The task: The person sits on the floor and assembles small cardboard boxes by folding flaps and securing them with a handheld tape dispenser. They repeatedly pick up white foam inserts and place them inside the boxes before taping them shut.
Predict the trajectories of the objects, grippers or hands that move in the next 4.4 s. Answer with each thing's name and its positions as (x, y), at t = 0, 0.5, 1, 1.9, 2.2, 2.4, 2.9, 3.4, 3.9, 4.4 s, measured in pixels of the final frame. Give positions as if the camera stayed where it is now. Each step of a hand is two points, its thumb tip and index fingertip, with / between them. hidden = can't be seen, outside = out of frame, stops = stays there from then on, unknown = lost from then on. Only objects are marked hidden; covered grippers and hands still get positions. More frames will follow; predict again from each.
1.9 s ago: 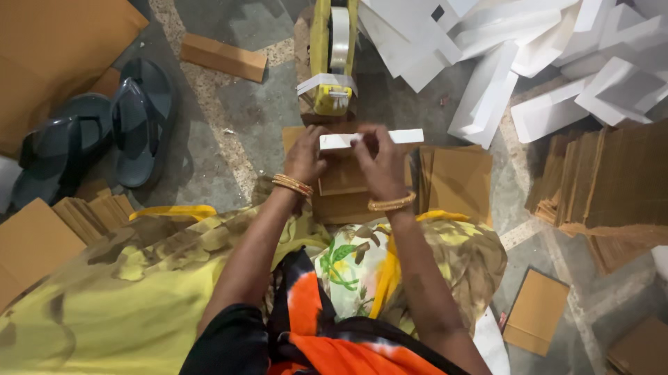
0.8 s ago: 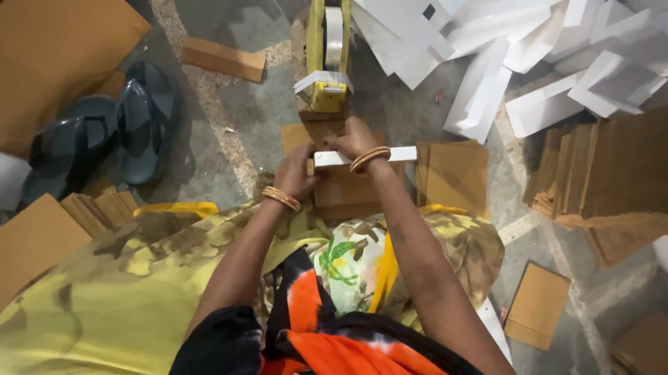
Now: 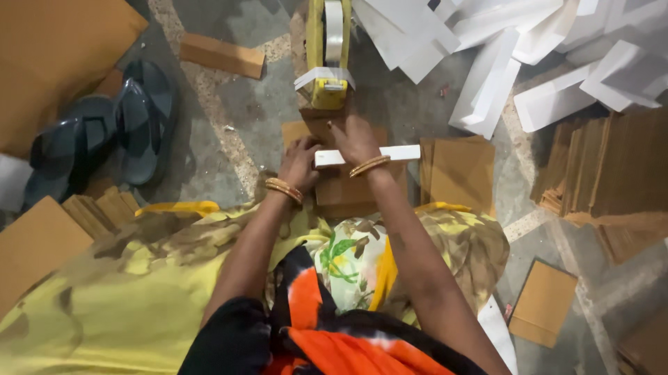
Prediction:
white foam corner with cardboard attached: (362, 167) (360, 163) outside stops
left hand: (318, 171)/(324, 149) (330, 162)/(318, 136) outside (280, 197)/(268, 183) (182, 229)/(155, 200) outside outside outside outside outside
right hand: (331, 125)/(344, 126) (439, 165)/(444, 160) (398, 175)/(398, 169) (395, 193)/(425, 186) (323, 179)/(336, 164) (237, 177)/(238, 161) outside/(17, 221) outside unknown

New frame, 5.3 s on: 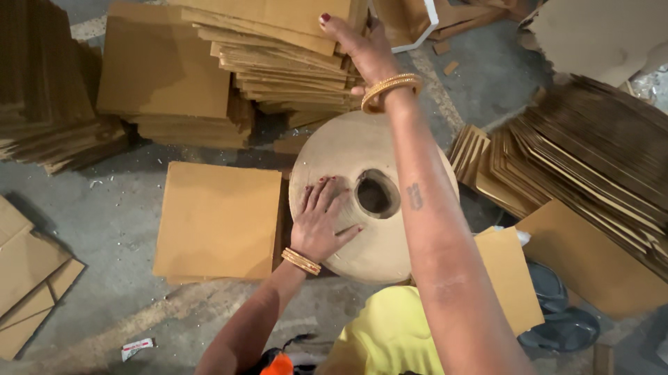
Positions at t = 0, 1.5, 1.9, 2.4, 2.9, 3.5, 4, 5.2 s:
stack of large cardboard sheets: (273, 19) (333, 104) (365, 178) (368, 221) (369, 232) (536, 355) outside outside
left hand: (359, 228)/(346, 191) (364, 235)/(345, 197) (348, 242)/(343, 218) (282, 248)/(300, 232) (324, 252)/(320, 239) (420, 370)/(425, 295) outside outside
right hand: (325, 26)/(360, 21) (400, 171)/(390, 160) (425, 237)/(418, 231) (431, 281)/(424, 263) (435, 284)/(423, 269) outside outside outside

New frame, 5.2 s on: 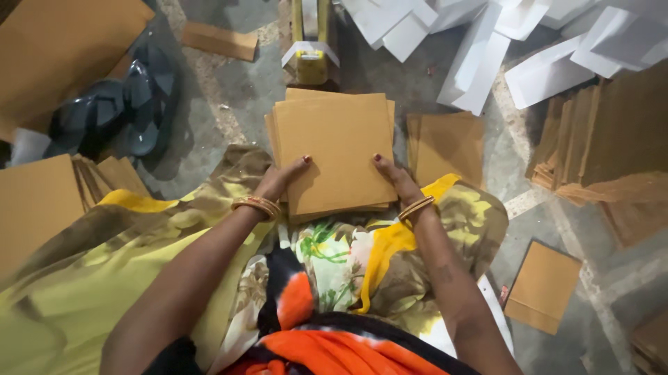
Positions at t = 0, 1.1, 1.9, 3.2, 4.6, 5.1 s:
stack of large cardboard sheets: (334, 152) (335, 160) (330, 139) (354, 132) (314, 125) (314, 125)
white L-shaped foam insert: (475, 60) (475, 60) (475, 60) (475, 60) (459, 71) (335, 163)
stack of small cardboard sheets: (447, 149) (447, 149) (447, 149) (456, 137) (439, 132) (439, 132)
left hand: (306, 160)/(306, 161) (342, 226)/(351, 224) (341, 219)/(342, 209) (315, 180)/(281, 139) (291, 127)/(276, 98) (286, 118)/(286, 96)
right hand: (378, 159)/(371, 155) (349, 132)/(355, 132) (363, 147)/(394, 113) (421, 153)/(465, 117) (447, 150)/(483, 126) (368, 193)/(354, 163)

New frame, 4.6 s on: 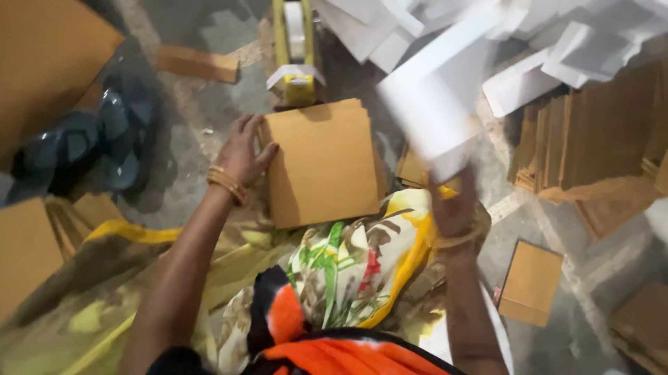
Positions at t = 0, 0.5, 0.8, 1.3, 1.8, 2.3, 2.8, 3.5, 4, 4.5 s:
stack of large cardboard sheets: (320, 164) (320, 164) (320, 164) (320, 164) (320, 164) (320, 164) (283, 157) (218, 128) (165, 147) (163, 138)
white L-shaped foam insert: (438, 94) (318, 182) (317, 184) (315, 190) (307, 177) (318, 183) (346, 145) (297, 116) (294, 120) (315, 157)
large cardboard sheet: (320, 164) (320, 164) (305, 141) (301, 161) (302, 217) (311, 222) (319, 192) (245, 184) (237, 174) (305, 203)
left hand: (274, 145)/(259, 117) (270, 137)/(270, 115) (282, 138)/(284, 115) (321, 166)/(308, 152) (289, 169)/(293, 150) (309, 179)/(307, 153) (272, 172)/(258, 158) (206, 150)/(211, 139) (134, 149)/(122, 150) (144, 123)/(90, 97)
right hand: (429, 169)/(462, 147) (353, 211)/(338, 182) (347, 217)/(340, 183) (348, 213)/(338, 181) (362, 180)/(386, 141) (347, 177)/(357, 148) (382, 156)/(379, 148) (335, 150)/(328, 145) (330, 141)/(327, 135) (346, 162)/(350, 147)

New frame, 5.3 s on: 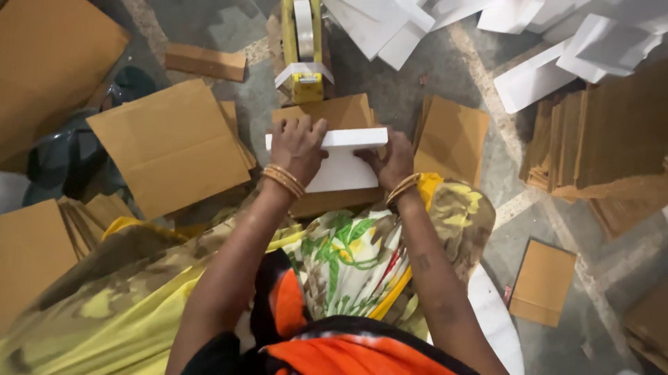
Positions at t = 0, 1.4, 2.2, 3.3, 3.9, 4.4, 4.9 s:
white L-shaped foam insert: (334, 158) (336, 156) (338, 159) (338, 157) (337, 154) (337, 160) (324, 147)
large cardboard sheet: (334, 196) (335, 191) (340, 191) (342, 188) (342, 185) (336, 196) hidden
stack of small cardboard sheets: (452, 141) (447, 132) (434, 121) (429, 105) (425, 118) stops
small creased cardboard sheet: hidden hidden (437, 119) (432, 104) (431, 103) (404, 157) (318, 184)
right hand: (354, 152)/(368, 134) (416, 145)/(446, 125) (430, 135)/(459, 108) (425, 120)/(455, 92) (437, 115)/(465, 98) (444, 168)/(436, 149) (331, 167)/(326, 151)

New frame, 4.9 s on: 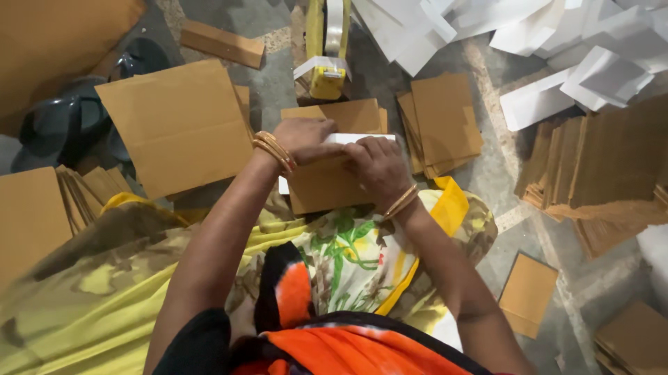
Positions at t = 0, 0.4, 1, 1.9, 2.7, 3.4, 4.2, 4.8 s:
white L-shaped foam insert: (339, 142) (336, 141) (342, 139) (326, 142) (329, 143) (332, 137) (326, 143) (326, 137)
left hand: (344, 147)/(335, 132) (332, 154)/(330, 126) (328, 151)/(330, 131) (307, 164)/(270, 118) (313, 156)/(278, 131) (289, 152)/(289, 129) (319, 143)/(322, 131) (315, 139)/(320, 129)
right hand: (346, 163)/(345, 146) (347, 162)/(345, 142) (330, 200)/(335, 167) (350, 158)/(353, 141) (347, 160)/(365, 128) (343, 152)/(360, 135) (339, 160)/(359, 139) (343, 66)/(342, 70)

